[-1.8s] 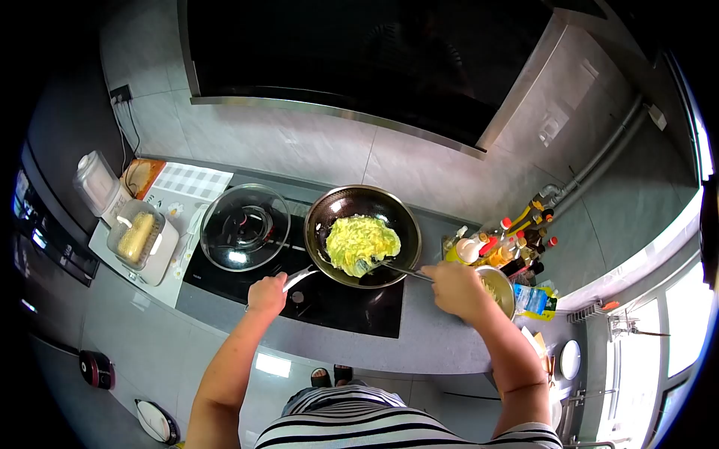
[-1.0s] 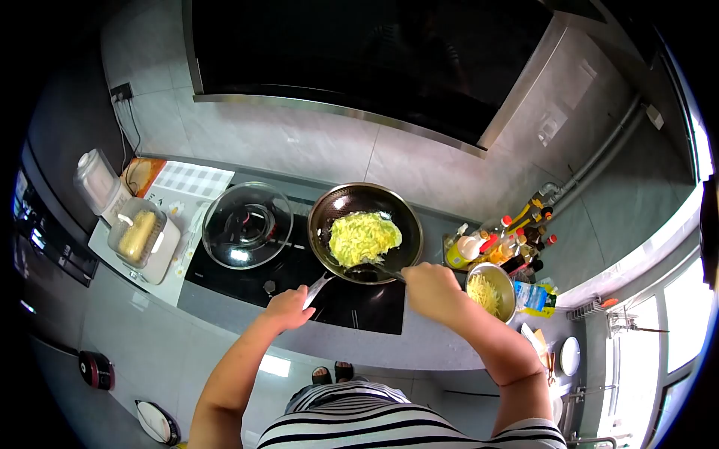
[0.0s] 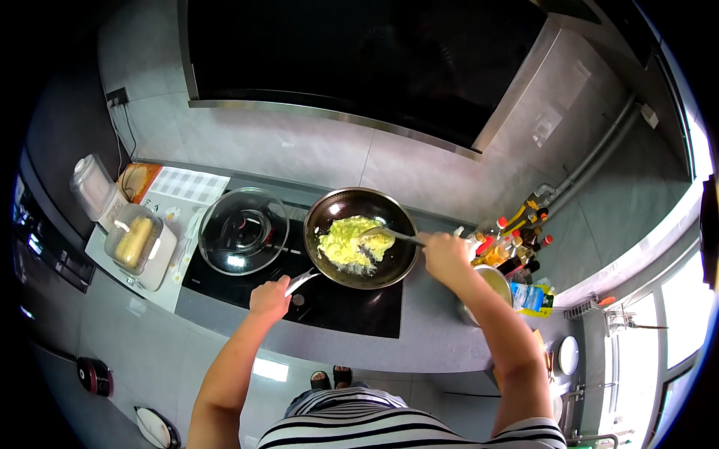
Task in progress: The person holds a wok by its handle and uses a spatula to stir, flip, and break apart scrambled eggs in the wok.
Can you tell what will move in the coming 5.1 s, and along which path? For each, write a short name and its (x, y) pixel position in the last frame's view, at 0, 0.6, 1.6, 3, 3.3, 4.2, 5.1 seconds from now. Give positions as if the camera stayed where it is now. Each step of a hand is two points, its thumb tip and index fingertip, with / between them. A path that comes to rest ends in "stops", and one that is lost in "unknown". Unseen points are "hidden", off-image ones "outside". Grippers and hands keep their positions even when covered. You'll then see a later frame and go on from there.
metal spatula: (391, 233) (390, 232) (388, 249) (394, 255) (395, 252) (386, 254) (390, 268)
left hand: (289, 296)/(284, 286) (287, 296)/(283, 286) (286, 294)/(283, 284) (287, 297)/(285, 287) (286, 298)/(285, 287) (320, 323)/(310, 308) (318, 323)/(309, 307)
right hand: (433, 255)/(427, 246) (426, 247)/(432, 244) (431, 268)/(415, 250) (448, 273)/(436, 264) (432, 273)/(417, 257) (419, 276)/(411, 263) (423, 289)/(416, 278)

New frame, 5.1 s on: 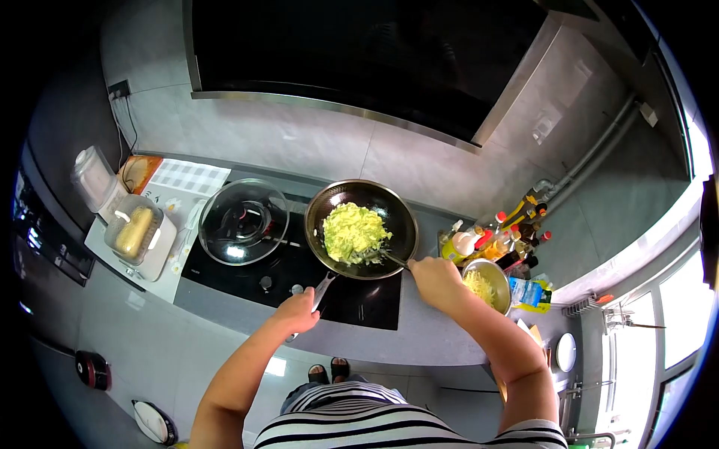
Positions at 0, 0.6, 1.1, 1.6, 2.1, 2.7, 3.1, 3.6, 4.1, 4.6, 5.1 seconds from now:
metal wok with silver handle: (362, 230) (361, 229) (362, 229) (361, 229) (362, 229) (358, 227) (349, 225) (348, 224) (349, 224) (352, 226) (355, 225)
metal spatula: (390, 257) (393, 256) (377, 258) (365, 235) (352, 220) (358, 236) (334, 247) (320, 243) (320, 246) (348, 208) (365, 226)
scrambled eggs with green vegetables: (354, 232) (354, 232) (356, 230) (354, 227) (360, 229) (351, 222) (329, 220) (318, 215) (316, 209) (343, 226) (348, 228)
left hand: (317, 313)/(309, 297) (309, 309)/(304, 294) (305, 306)/(301, 291) (287, 289)/(289, 272) (282, 284)/(286, 272) (308, 302)/(300, 290) (311, 312)/(303, 297) (309, 313)/(304, 292) (294, 298)/(294, 279) (283, 288)/(286, 270) (279, 284)/(285, 264)
right hand: (422, 278)/(415, 268) (429, 273)/(425, 264) (410, 281)/(397, 265) (412, 241)/(391, 235) (387, 209)/(369, 213) (396, 235)/(390, 235) (363, 244)/(364, 244) (341, 238)/(342, 240) (331, 235)/(332, 234) (376, 216)/(368, 209) (393, 242)/(387, 232)

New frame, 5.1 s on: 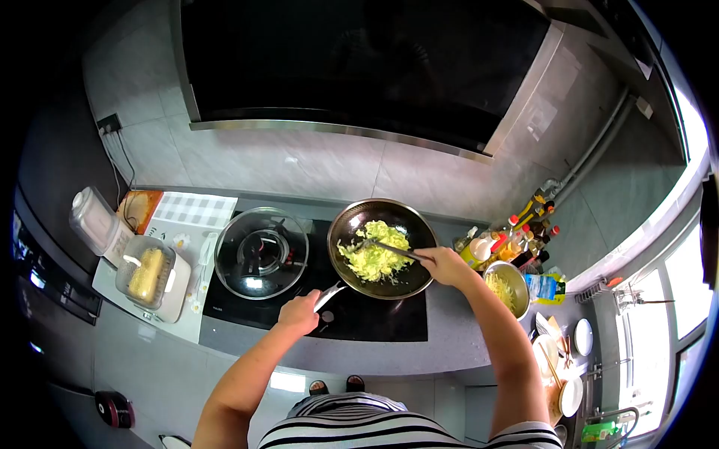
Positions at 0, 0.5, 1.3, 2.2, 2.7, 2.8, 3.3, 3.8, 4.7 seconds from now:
metal spatula: (393, 249) (412, 268) (409, 257) (415, 252) (428, 236) (439, 249) (426, 243) (394, 233) (394, 246)
right hand: (422, 262)/(415, 253) (439, 286)/(433, 270) (431, 284)/(429, 267) (452, 275)/(442, 260) (463, 250)/(463, 245) (474, 250)/(478, 252) (460, 257)/(464, 253) (426, 243)/(421, 233) (417, 272)/(414, 254)

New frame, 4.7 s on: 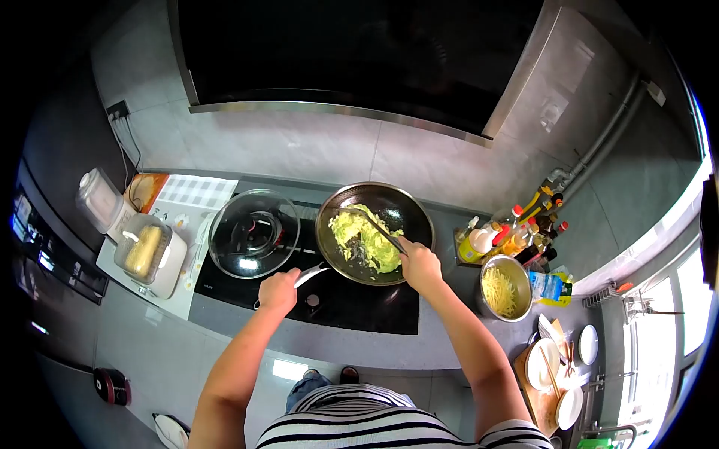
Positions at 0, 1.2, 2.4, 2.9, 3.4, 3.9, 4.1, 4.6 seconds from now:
metal spatula: (380, 228) (418, 241) (406, 218) (385, 233) (390, 246) (398, 253) (409, 267) (407, 238)
right hand: (403, 257)/(401, 238) (464, 263)/(446, 246) (437, 228)/(442, 226) (430, 236)/(413, 229) (434, 272)/(421, 251) (453, 289)/(437, 266) (460, 293)/(441, 271) (448, 257)/(433, 245)

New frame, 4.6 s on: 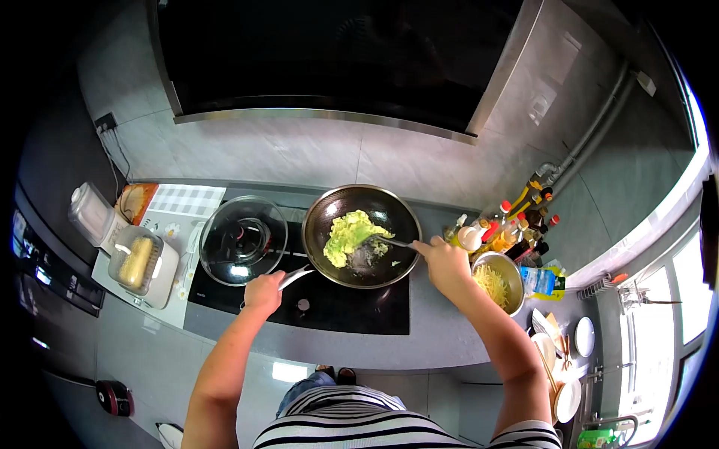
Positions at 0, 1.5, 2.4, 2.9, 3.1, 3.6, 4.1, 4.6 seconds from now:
metal spatula: (391, 241) (394, 232) (379, 218) (380, 238) (381, 244) (373, 249) (382, 261) (385, 228)
right hand: (434, 259)/(418, 247) (427, 254)/(432, 245) (411, 232)/(413, 228) (435, 246)/(418, 234) (426, 272)/(415, 254) (418, 271)/(403, 253) (422, 277)/(413, 261) (428, 245)/(420, 233)

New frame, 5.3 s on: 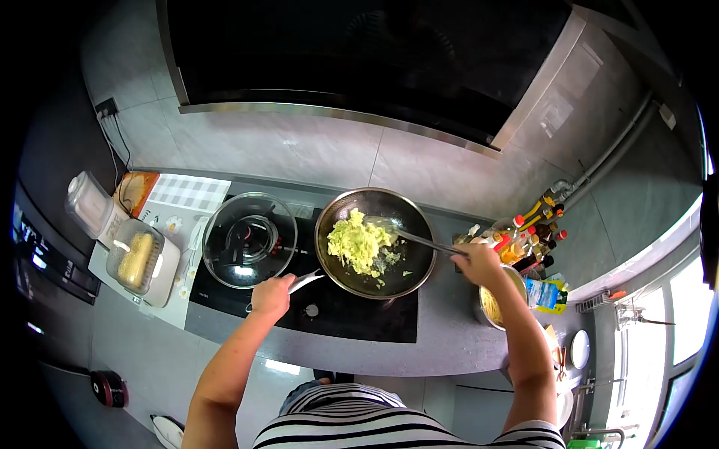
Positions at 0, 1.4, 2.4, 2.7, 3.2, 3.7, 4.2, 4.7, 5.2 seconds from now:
metal spatula: (409, 237) (398, 261) (404, 244) (414, 254) (424, 236) (374, 241) (383, 256) (377, 266) (373, 269)
scrambled eggs with green vegetables: (358, 242) (372, 253) (362, 241) (363, 238) (361, 244) (361, 255) (363, 256) (361, 248) (361, 249)
right hand: (454, 256)/(457, 255) (449, 292)/(432, 269) (446, 262)/(435, 252) (441, 268)/(450, 269) (458, 254)/(462, 253) (424, 258)/(407, 243) (420, 285)/(412, 265) (417, 300)/(405, 279) (412, 298)/(400, 280)

